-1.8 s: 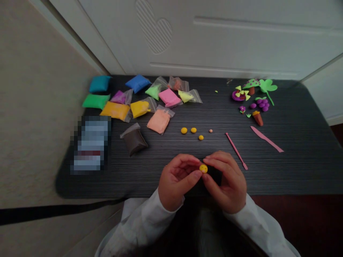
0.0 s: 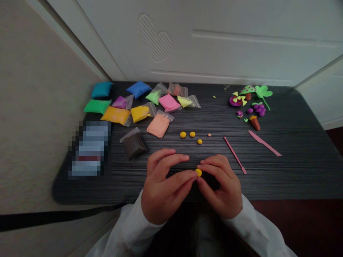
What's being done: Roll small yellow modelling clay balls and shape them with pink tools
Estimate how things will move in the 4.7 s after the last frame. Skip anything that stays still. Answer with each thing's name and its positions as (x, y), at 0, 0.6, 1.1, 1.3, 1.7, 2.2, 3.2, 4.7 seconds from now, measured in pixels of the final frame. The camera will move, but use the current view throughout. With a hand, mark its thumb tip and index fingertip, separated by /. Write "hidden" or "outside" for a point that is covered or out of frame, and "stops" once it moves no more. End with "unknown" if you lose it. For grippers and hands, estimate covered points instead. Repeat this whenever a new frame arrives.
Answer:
yellow clay ball with a face: (198, 173) (199, 173) (202, 170) (202, 170) (202, 170) (203, 171) (219, 203) (213, 221)
left hand: (189, 174)/(195, 175) (188, 175)/(195, 174) (195, 176)/(196, 172) (195, 175)/(198, 171) (194, 174)/(198, 172) (194, 174)/(198, 171) (218, 211)/(214, 195) (212, 231)/(215, 215)
right hand: (201, 179)/(198, 169) (200, 179)/(198, 169) (203, 176)/(203, 167) (203, 176)/(204, 167) (203, 176)/(203, 168) (203, 177)/(203, 168) (217, 210)/(218, 189) (229, 224)/(230, 204)

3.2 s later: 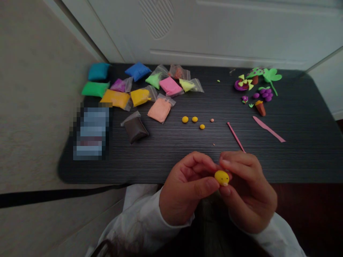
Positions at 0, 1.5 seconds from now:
yellow clay ball with a face: (222, 178) (216, 192)
left hand: (221, 184)/(217, 170) (214, 202)/(219, 187)
right hand: (219, 186)/(222, 165) (231, 197)/(234, 179)

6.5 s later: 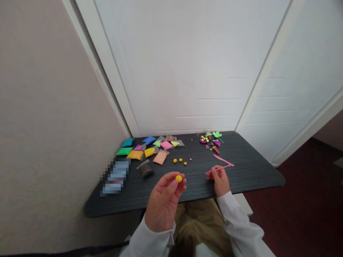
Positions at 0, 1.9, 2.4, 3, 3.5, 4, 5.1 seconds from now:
yellow clay ball with a face: (178, 178) (187, 170) (186, 166) (188, 165) (188, 164) (188, 167) (178, 175)
pink ball-tipped sculpting stick: (220, 168) hidden hidden (200, 159) (202, 155) (200, 156) (205, 165)
left hand: (179, 181)/(178, 175) (186, 179)/(184, 165) (188, 172)/(186, 162) (188, 171)/(187, 161) (190, 171)/(187, 160) (191, 173)/(187, 162) (181, 179)/(176, 171)

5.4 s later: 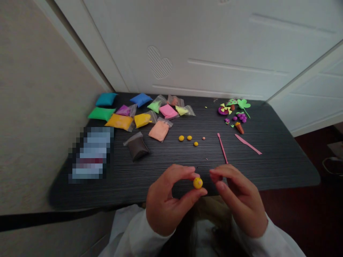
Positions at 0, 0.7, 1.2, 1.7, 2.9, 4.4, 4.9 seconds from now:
yellow clay ball with a face: (198, 183) (208, 181) (207, 188) (209, 182) (201, 168) (202, 171) (200, 172)
left hand: (199, 192)/(192, 171) (201, 191)/(209, 176) (203, 184)/(207, 183) (208, 181)/(206, 178) (201, 166)/(200, 164) (201, 171)/(204, 165) (200, 173)/(199, 167)
right hand: (217, 183)/(211, 173) (209, 187)/(207, 180) (209, 196)/(211, 185) (209, 190)/(206, 177) (201, 175)/(201, 164) (202, 178)/(205, 163) (202, 178)/(203, 169)

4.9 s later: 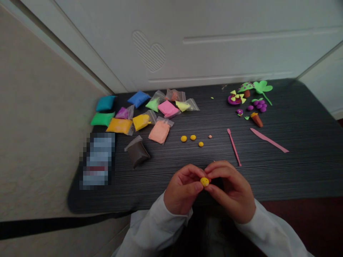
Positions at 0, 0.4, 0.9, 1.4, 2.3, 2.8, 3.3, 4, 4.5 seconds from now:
yellow clay ball with a face: (205, 182) (204, 179) (204, 182) (201, 178) (187, 158) (189, 159) (189, 160) (186, 157) (197, 169)
left hand: (204, 185)/(203, 176) (206, 187)/(203, 174) (204, 189)/(203, 179) (204, 187)/(201, 176) (186, 161)/(190, 154) (187, 161)/(191, 152) (183, 163)/(190, 158) (184, 160)/(187, 155) (194, 172)/(197, 167)
right hand: (208, 188)/(208, 179) (209, 185)/(207, 179) (209, 186)/(205, 179) (211, 186)/(203, 176) (223, 176)/(217, 172) (222, 177)/(217, 172) (222, 177)/(216, 173) (222, 177)/(216, 173) (208, 173)/(204, 166)

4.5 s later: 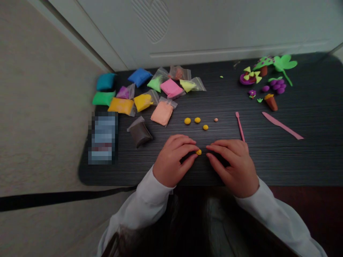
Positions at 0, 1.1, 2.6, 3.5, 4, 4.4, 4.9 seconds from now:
yellow clay ball with a face: (199, 152) (199, 153) (201, 158) (172, 138) (174, 135) (174, 141) (174, 139)
left hand: (196, 155)/(199, 150) (197, 155)/(200, 151) (199, 159)/(200, 152) (171, 139)/(168, 135) (173, 139)/(172, 135) stops
right hand: (210, 156)/(206, 149) (204, 156)/(201, 151) (206, 164)/(203, 157) (242, 139)/(239, 136) (243, 137)/(239, 133) (241, 138)/(238, 134) (240, 139)/(239, 135)

